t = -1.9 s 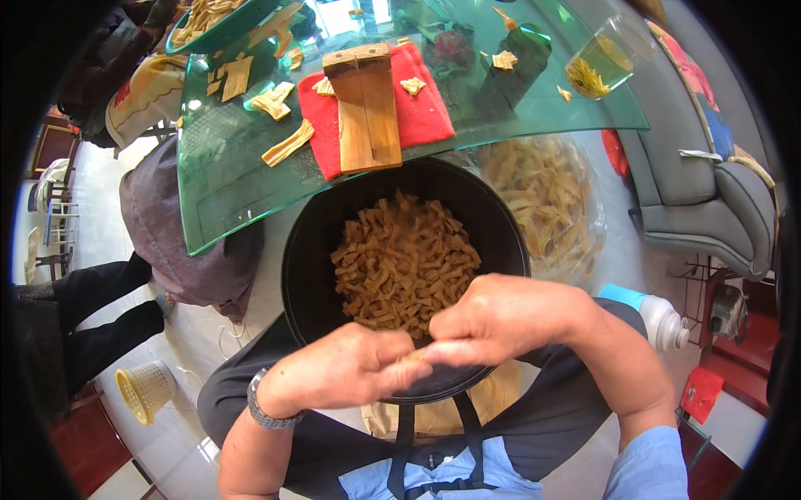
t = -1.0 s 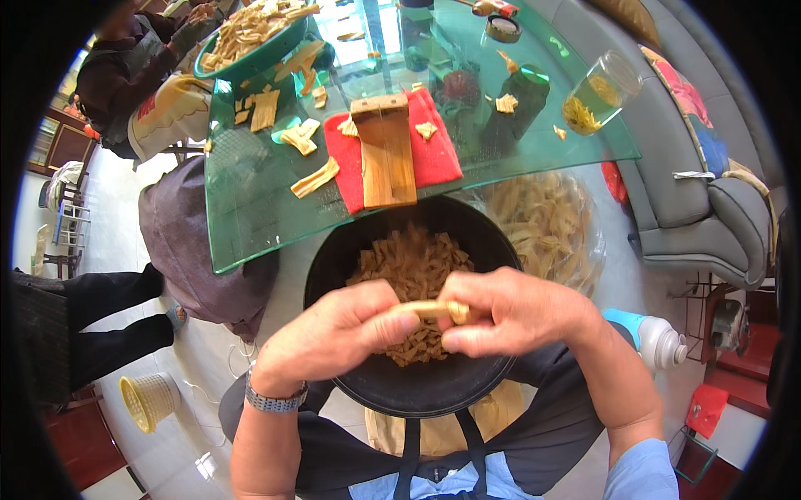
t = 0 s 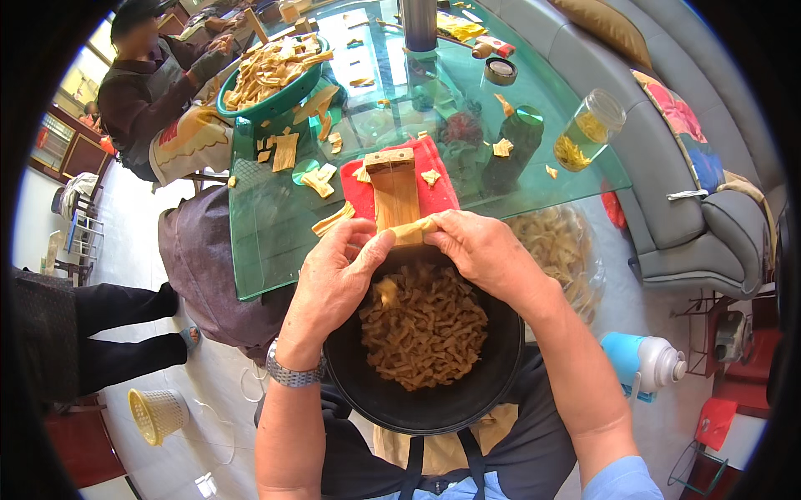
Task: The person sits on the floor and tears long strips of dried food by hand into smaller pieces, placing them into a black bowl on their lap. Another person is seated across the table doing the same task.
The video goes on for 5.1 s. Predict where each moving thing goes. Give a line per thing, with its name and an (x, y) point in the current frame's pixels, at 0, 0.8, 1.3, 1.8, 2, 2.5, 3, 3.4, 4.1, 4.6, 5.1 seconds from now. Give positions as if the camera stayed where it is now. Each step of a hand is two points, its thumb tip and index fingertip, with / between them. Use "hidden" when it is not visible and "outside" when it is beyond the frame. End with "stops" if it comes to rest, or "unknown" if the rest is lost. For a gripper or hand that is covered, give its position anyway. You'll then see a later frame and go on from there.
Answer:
long pale yellow tofu skin strip: (411, 230) (425, 226) (446, 270) (438, 292) (436, 290) (427, 299) (413, 279) (416, 264) (405, 270) (496, 283) (406, 285)
left hand: (387, 238)/(379, 237) (376, 236)/(369, 242) (418, 263)/(454, 282) (455, 315)/(459, 323) (434, 316)/(433, 317) (415, 292)/(417, 276) (400, 296)/(422, 246) (402, 274)/(394, 262) (366, 260)/(376, 273) (417, 334)/(405, 318) (384, 286)/(380, 282)
right hand: (435, 238)/(438, 234) (442, 227)/(437, 222) (409, 376)/(384, 367) (436, 289)/(432, 271) (440, 272)/(450, 284) (426, 279)/(436, 307) (432, 276)/(418, 275) (440, 256)/(422, 274) (433, 276)/(444, 277) (411, 326)/(426, 317) (435, 296)/(431, 279)

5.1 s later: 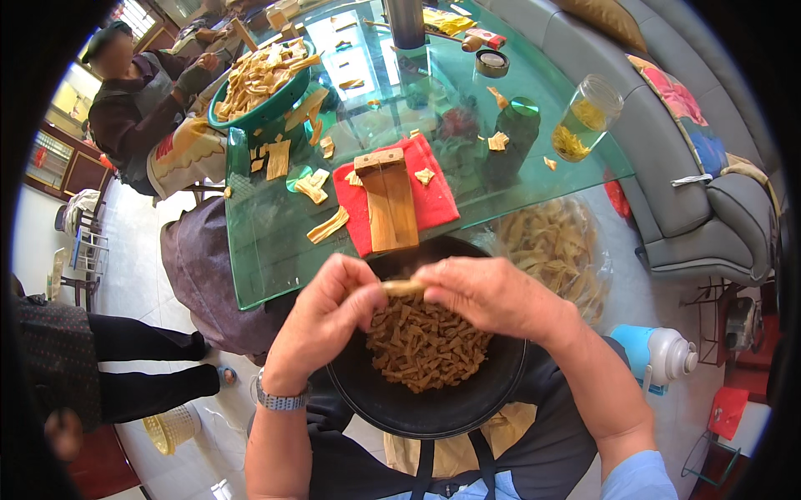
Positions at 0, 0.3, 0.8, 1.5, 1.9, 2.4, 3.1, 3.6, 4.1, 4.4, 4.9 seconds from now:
long pale yellow tofu skin strip: (403, 289) (393, 219) (388, 327) (398, 289) (419, 272) (448, 299) (446, 306) (454, 317) (430, 287) (441, 284) (443, 295)
left hand: (381, 291)/(377, 286) (372, 224)/(370, 223) (393, 264)/(416, 294) (381, 263)/(412, 238) (413, 275)/(435, 266) (465, 324)/(470, 335) (431, 328)/(433, 320) (436, 317)/(436, 301) (429, 293)/(443, 264) (427, 284)/(416, 277) (425, 289)/(426, 280)
right hand: (433, 299)/(428, 282) (430, 224)/(425, 212) (411, 315)/(411, 309) (427, 321)/(398, 302) (404, 365)/(384, 362) (443, 295)/(452, 297) (451, 285)/(468, 303) (451, 294)/(447, 314) (439, 290)/(445, 285) (455, 270)/(456, 289) (447, 268)/(444, 287)

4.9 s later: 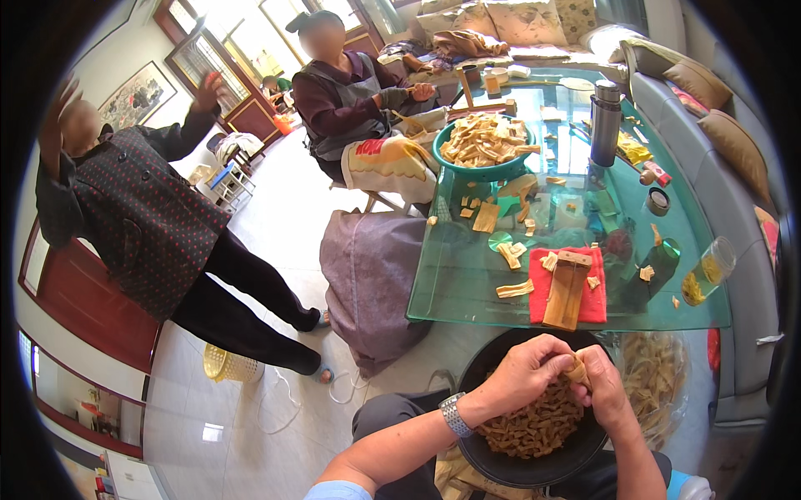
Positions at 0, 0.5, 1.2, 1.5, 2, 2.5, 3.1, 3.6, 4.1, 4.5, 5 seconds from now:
long pale yellow tofu skin strip: (576, 371) (565, 367) (545, 443) (541, 413) (565, 300) (579, 341) (568, 498) (560, 423) (670, 420) (679, 470) outside
left hand: (568, 361)/(569, 356) (559, 368)/(562, 345) (531, 459)/(517, 458) (527, 418)/(521, 415) (548, 299)/(551, 295) (547, 334)/(539, 353) (625, 411)/(606, 448) (594, 398)/(613, 398) outside/(645, 454) outside/(609, 498) outside
right hand: (588, 352)/(577, 367) (574, 373)/(575, 375) (540, 457)/(559, 457) (550, 431)/(571, 431) (589, 315)/(586, 302) (593, 343)/(590, 332) (580, 474)/(578, 486) (530, 482)/(519, 478) outside unknown

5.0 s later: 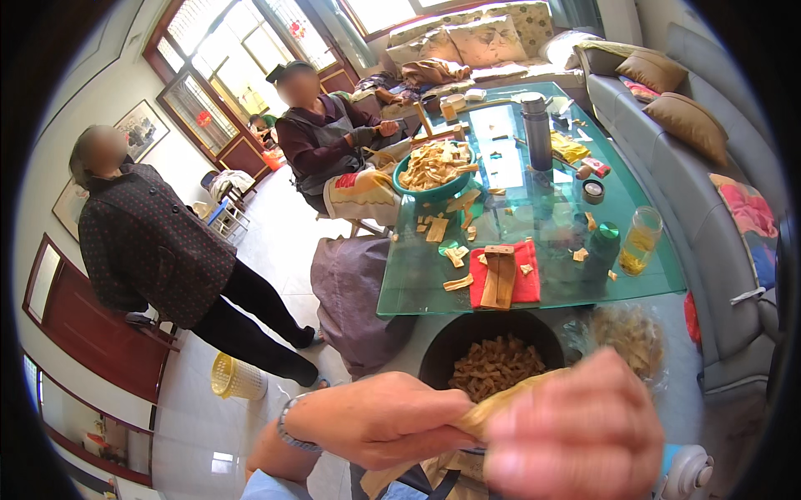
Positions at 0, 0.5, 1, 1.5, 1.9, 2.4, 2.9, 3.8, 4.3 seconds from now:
long pale yellow tofu skin strip: (501, 406) (303, 322) (563, 350) (511, 344) (484, 330) (480, 343) (502, 341) (501, 327) (496, 322)
left hand: (456, 449)/(471, 436) (101, 296)/(110, 279) (342, 399)/(360, 409) (509, 345)/(517, 359) (497, 311)/(512, 318) (502, 348)/(513, 351) (491, 347)/(497, 346) (491, 328)/(496, 307) (490, 326)/(493, 324)
right hand: (486, 486)/(496, 454) (537, 361)/(541, 351) (736, 245)/(727, 245) (558, 357)/(558, 324) (484, 366)/(470, 350) (473, 351)/(475, 338) (508, 322)/(508, 337) (509, 319)/(502, 329) (500, 325)/(497, 336)

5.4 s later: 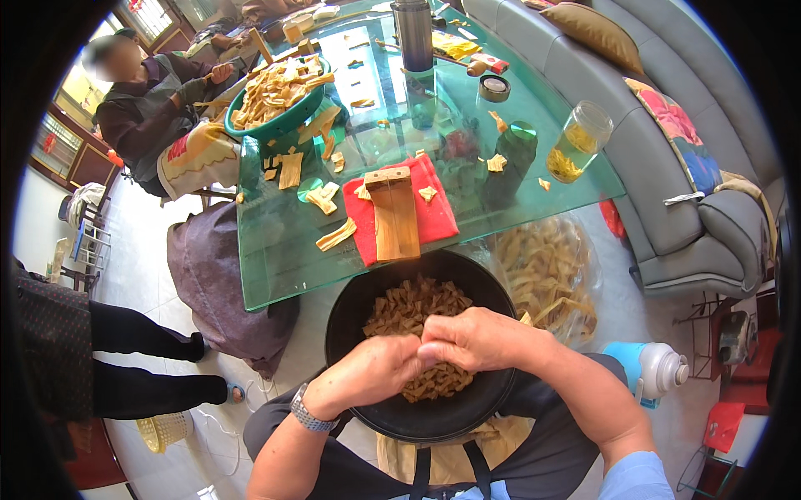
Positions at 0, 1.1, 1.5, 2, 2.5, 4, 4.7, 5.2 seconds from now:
long pale yellow tofu skin strip: (422, 350) (405, 219) (427, 227) (423, 270) (415, 263) (404, 287) (396, 284) (394, 287)
left hand: (428, 363)/(420, 360) (383, 222)/(383, 212) (379, 243)/(374, 242) (392, 275)/(426, 269) (415, 283)/(427, 272) (396, 276)/(396, 272) (346, 265)/(354, 273) (389, 289)/(398, 303)
right hand: (426, 355)/(435, 347) (434, 224)/(428, 214) (445, 234)/(442, 226) (394, 353)/(370, 339) (391, 348)/(380, 332) (407, 280)/(409, 285) (420, 267)/(429, 271) (410, 289)/(421, 284)

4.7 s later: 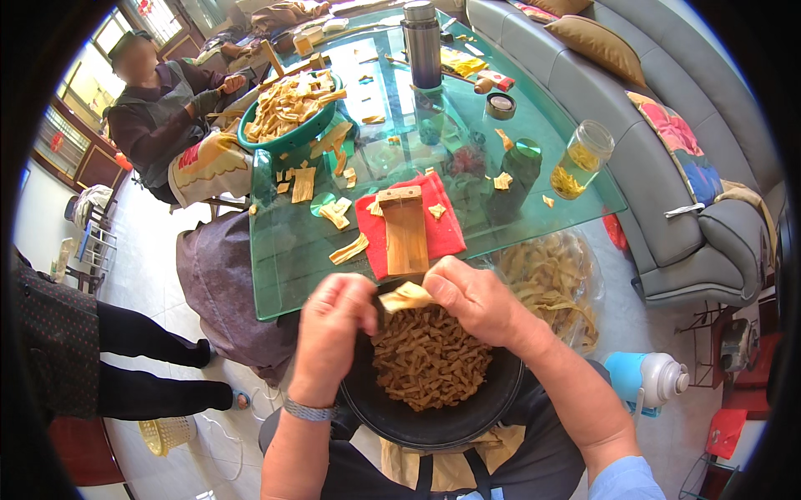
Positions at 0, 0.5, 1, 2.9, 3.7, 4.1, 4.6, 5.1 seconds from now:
long pale yellow tofu skin strip: (405, 297) (404, 301) (399, 305) (395, 315) (405, 274) (418, 312) (427, 321) (415, 303)
left hand: (358, 278)/(365, 286) (400, 302)/(407, 316) (375, 295)/(370, 333) (389, 282)/(416, 294) (396, 277)/(412, 274) (443, 337)/(451, 338) (410, 317)/(419, 300) (402, 311)/(414, 282)
right hand: (429, 281)/(437, 285) (419, 302)/(430, 298) (429, 313)/(434, 306) (421, 304)/(409, 293) (403, 358)/(389, 351) (411, 312)/(409, 300) (426, 306)/(433, 325) (414, 309)/(414, 305)

